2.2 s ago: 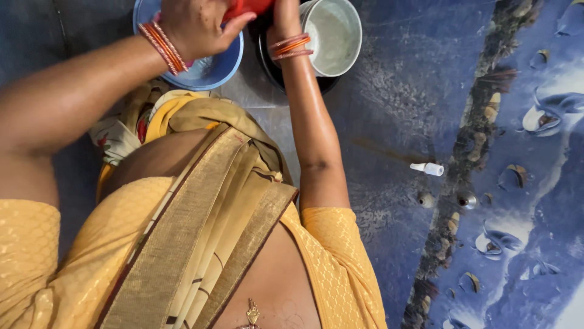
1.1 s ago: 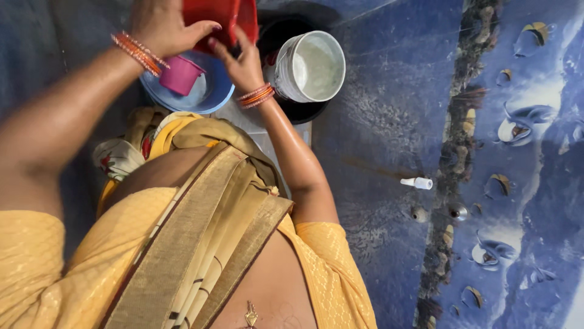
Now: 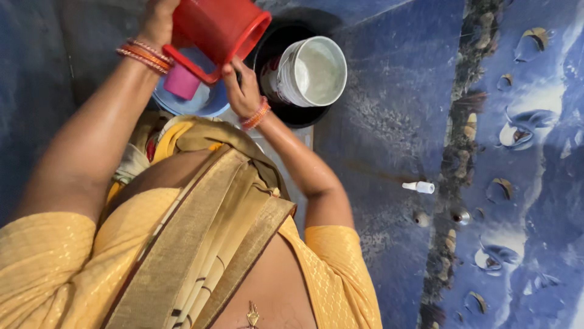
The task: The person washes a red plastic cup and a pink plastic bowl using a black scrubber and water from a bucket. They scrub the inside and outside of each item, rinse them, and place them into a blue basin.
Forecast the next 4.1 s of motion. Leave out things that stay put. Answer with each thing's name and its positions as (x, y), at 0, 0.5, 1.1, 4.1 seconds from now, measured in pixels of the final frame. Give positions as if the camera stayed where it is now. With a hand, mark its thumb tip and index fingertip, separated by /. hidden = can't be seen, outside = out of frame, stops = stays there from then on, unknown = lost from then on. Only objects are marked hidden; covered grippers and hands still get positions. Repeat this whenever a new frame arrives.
red plastic mug: (219, 27) (225, 30) (216, 43) (193, 49)
left hand: outside outside/(220, 2) outside/(205, 9) (168, 15)/(160, 5)
right hand: (225, 64)/(220, 61) (206, 32)/(209, 13) (194, 48)/(196, 23) (208, 51)/(214, 41)

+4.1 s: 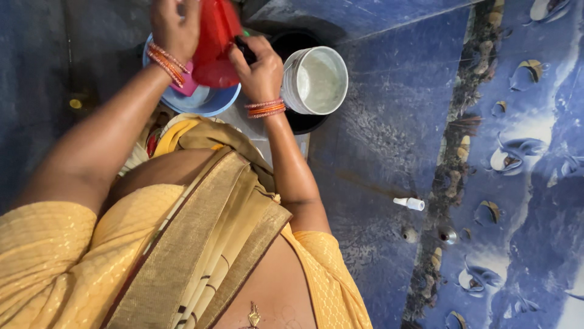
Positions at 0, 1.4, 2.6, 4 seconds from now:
red plastic mug: (215, 41) (207, 11) (226, 9) (230, 10)
left hand: (196, 3)/outside outside/(222, 9) outside/(229, 0) outside/(236, 3)
right hand: (234, 47)/(240, 38) (213, 41)/(209, 25) (233, 32)/(229, 19) (236, 35)/(234, 16)

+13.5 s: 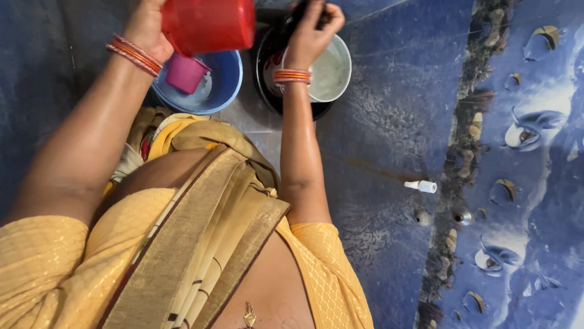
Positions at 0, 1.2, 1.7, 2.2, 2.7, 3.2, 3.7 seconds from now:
red plastic mug: (208, 24) (216, 44) (214, 46) (213, 49) (247, 30) (305, 72) (333, 85)
black scrubber: (299, 18) hidden (245, 50) (204, 80) hidden hidden hidden
left hand: outside (191, 4)/(194, 16) unknown
right hand: outside/(321, 1) (207, 59)/outside (264, 25)/(258, 24) (244, 49)/(231, 47) (300, 78)/(303, 75) unknown

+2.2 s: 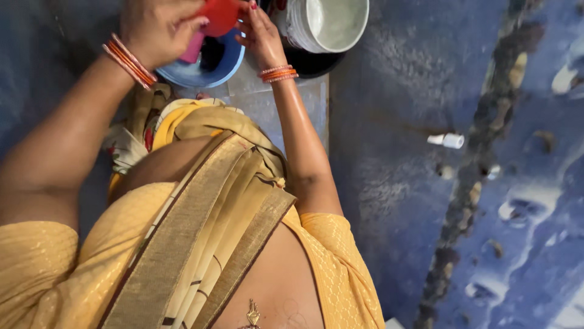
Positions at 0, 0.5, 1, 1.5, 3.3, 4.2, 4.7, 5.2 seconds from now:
red plastic mug: (219, 16) outside (371, 7) (409, 22) (373, 53) (399, 37) (384, 34) (372, 41)
left hand: (193, 24)/(197, 17) (233, 17)/(243, 20) (302, 49)/(305, 51) (336, 54)/(337, 56) unknown
right hand: (255, 9)/(240, 6) (320, 40)/(323, 36) unknown

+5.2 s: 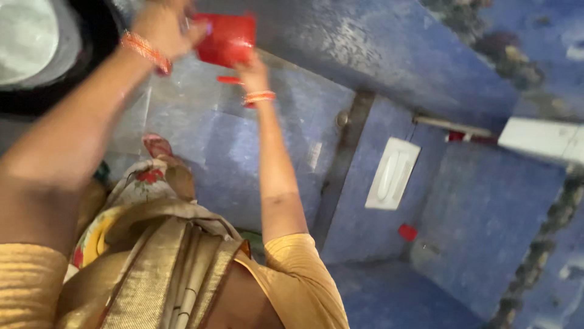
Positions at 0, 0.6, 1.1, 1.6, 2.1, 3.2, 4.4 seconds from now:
red plastic mug: (225, 40) (202, 104) (9, 157) stops
black scrubber: hidden hidden hidden (59, 183) (59, 183) hidden (100, 152)
pink plastic mug: hidden outside outside outside outside (46, 194) (80, 215)
left hand: (209, 26)/(196, 1) (113, 138)/(99, 121) (76, 169)/(62, 154) (34, 200)/(20, 188) (50, 195)/(36, 186) (145, 204)/(130, 203) (115, 181)/(102, 172)
right hand: (236, 64)/(238, 51) (251, 71)/(249, 64) (132, 51)/(129, 31) (125, 118)/(119, 106) (117, 138)/(107, 128) (180, 177)/(178, 174) (137, 179)/(110, 169)

